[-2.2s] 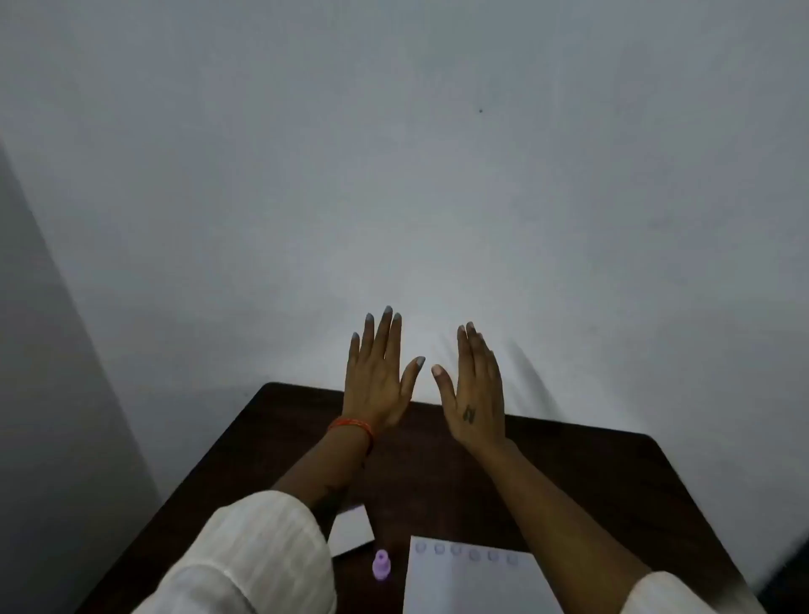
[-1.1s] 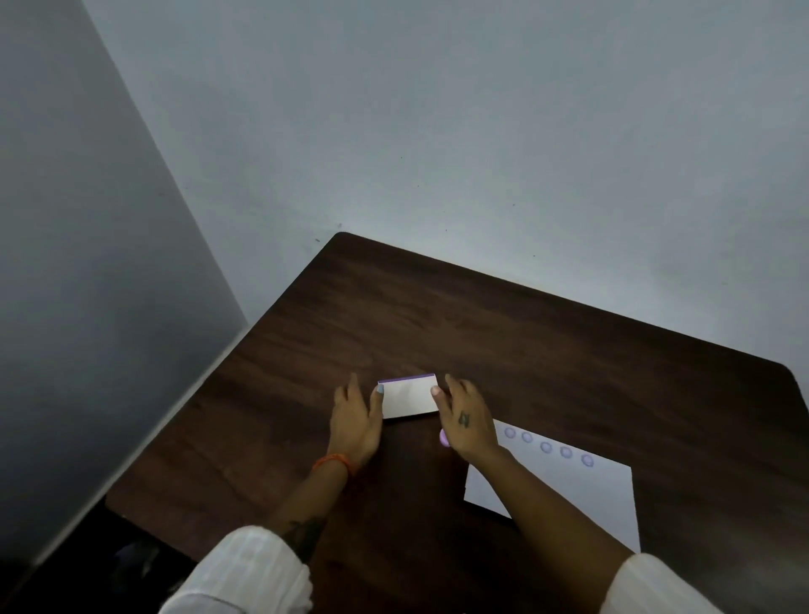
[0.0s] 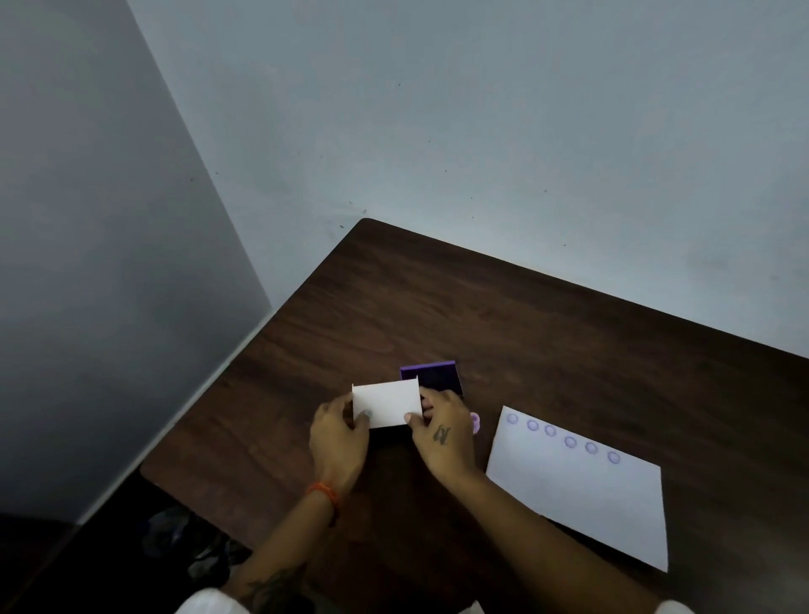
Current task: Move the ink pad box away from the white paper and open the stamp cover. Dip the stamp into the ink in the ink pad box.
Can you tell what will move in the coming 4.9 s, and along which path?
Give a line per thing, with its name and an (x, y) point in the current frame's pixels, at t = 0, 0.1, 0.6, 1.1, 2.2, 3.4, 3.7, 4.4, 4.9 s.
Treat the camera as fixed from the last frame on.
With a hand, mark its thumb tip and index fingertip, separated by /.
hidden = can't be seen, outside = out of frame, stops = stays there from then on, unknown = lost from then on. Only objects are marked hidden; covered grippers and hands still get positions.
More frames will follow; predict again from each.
white ink pad lid: (387, 404) (382, 417) (379, 429) stops
small purple stamp: (474, 420) (474, 420) (474, 420) (474, 420) (488, 424) (518, 399) (516, 394) (485, 376) (437, 376)
left hand: (367, 411)/(354, 394) (363, 423)/(351, 406) (367, 437)/(343, 411) (467, 427)/(454, 377) (489, 432)/(489, 415) (483, 438)/(485, 421) (474, 445)/(476, 426) (427, 402)/(414, 357) (421, 403)/(409, 359)
right hand: (411, 411)/(419, 381) (405, 424)/(412, 395) (397, 447)/(407, 410) (465, 404)/(480, 374) (489, 414)/(488, 411) (522, 408)/(519, 393) (524, 404)/(518, 386) (498, 384)/(488, 369) (434, 373)/(431, 364)

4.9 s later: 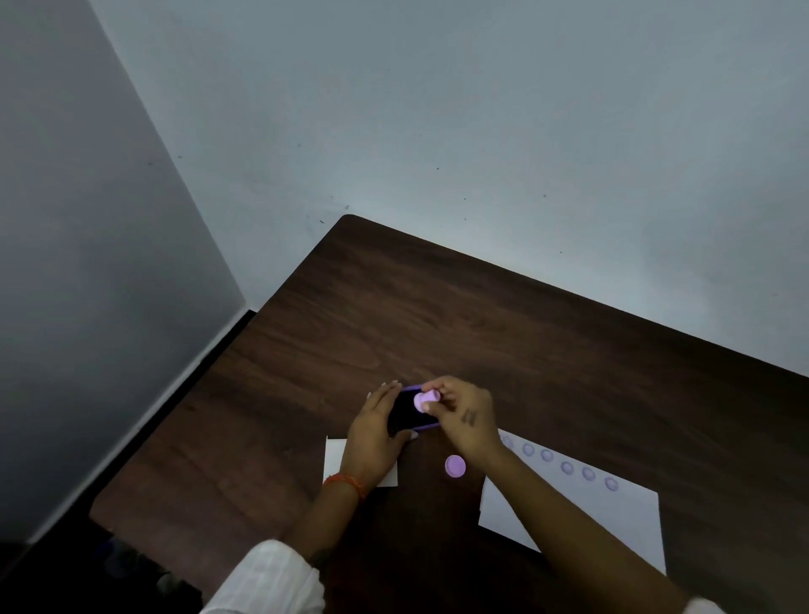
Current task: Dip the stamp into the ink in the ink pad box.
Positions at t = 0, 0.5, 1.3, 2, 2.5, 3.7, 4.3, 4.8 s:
small purple stamp: (429, 400) (411, 411) (420, 404) (429, 396) (430, 402) (438, 401) (441, 398) (566, 423)
right hand: (426, 399)/(422, 388) (415, 414)/(405, 388) (426, 405)/(417, 390) (432, 393)/(430, 397) (435, 400)/(425, 388) (442, 395)/(436, 383) (441, 391)/(439, 388) (565, 430)/(559, 415)

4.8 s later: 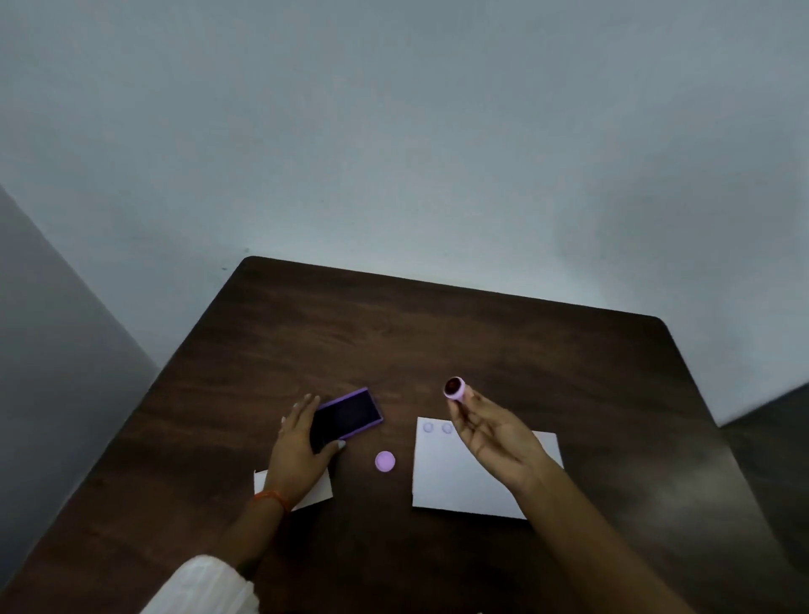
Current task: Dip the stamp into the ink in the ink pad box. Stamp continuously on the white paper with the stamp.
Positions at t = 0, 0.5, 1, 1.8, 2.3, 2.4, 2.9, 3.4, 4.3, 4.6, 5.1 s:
small purple stamp: (455, 389) (575, 434) (585, 446) (543, 445) (540, 447) (540, 447) (541, 447) (543, 446) (569, 481) (557, 483) (525, 473)
round purple stamp cap: (384, 461) (384, 461) (384, 461) (384, 461) (384, 461) (384, 461) (384, 461) (384, 461) (384, 461) (393, 465) (414, 465)
left hand: (341, 439)/(316, 394) (486, 444)/(473, 398) (541, 473)/(523, 421) (539, 480)/(518, 426) (540, 477)/(518, 423) (540, 478)/(518, 424) (541, 477)/(519, 424) (543, 477)/(521, 425) (413, 479)/(402, 438) (403, 476)/(397, 454) (429, 472)/(425, 453)
right hand: (457, 395)/(450, 384) (580, 438)/(562, 428) (585, 445)/(577, 439) (540, 446)/(537, 434) (541, 449)/(536, 434) (542, 448)/(537, 434) (544, 450)/(537, 435) (547, 452)/(541, 444) (571, 481)/(564, 477) (558, 484)/(550, 479) (528, 472)/(518, 464)

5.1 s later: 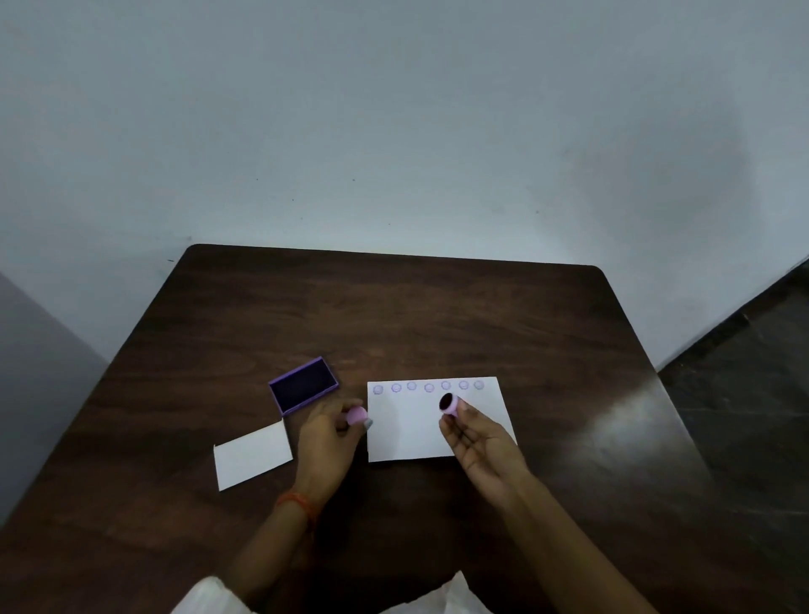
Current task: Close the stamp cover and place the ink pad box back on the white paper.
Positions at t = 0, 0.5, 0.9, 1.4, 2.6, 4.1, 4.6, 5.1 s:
white ink pad lid: (253, 456) (253, 456) (253, 456) (253, 456) (253, 456) (251, 451) (289, 384) (302, 388)
small purple stamp: (450, 405) (379, 399) (374, 402) (371, 396) (348, 397) (338, 406) stops
round purple stamp cap: (356, 415) (361, 407) (357, 409) (354, 398) (333, 402) (342, 415) stops
left hand: (368, 418)/(364, 403) (375, 415)/(372, 386) (363, 421)/(358, 383) (363, 405)/(357, 380) (334, 415)/(324, 382) (236, 462)/(208, 442) (283, 402)/(256, 384) (300, 406)/(273, 389)
right hand: (453, 404)/(444, 398) (369, 399)/(366, 385) (359, 402)/(361, 391) (364, 389)/(365, 387) (332, 408)/(336, 396) (271, 451)/(277, 419) (308, 378)/(315, 357) (320, 384)/(326, 365)

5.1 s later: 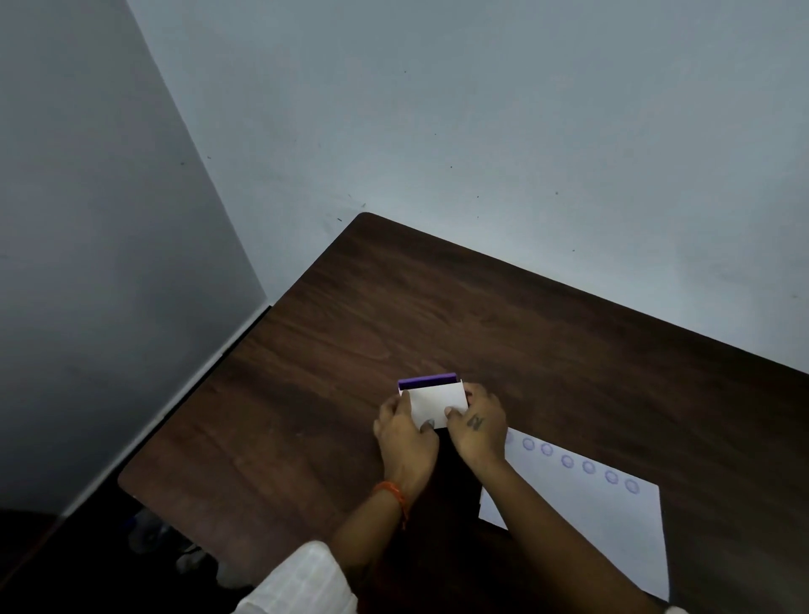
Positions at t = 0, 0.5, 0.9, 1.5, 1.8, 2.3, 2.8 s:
left hand: (427, 422)/(405, 391) (424, 421)/(402, 389) (415, 420)/(400, 392) (401, 410)/(394, 387) (402, 403)/(390, 386) (476, 293)/(455, 243) outside
right hand: (451, 405)/(461, 386) (451, 403)/(462, 383) (448, 404)/(459, 381) (442, 396)/(456, 375) (440, 395)/(455, 373) (494, 291)/(515, 256) outside

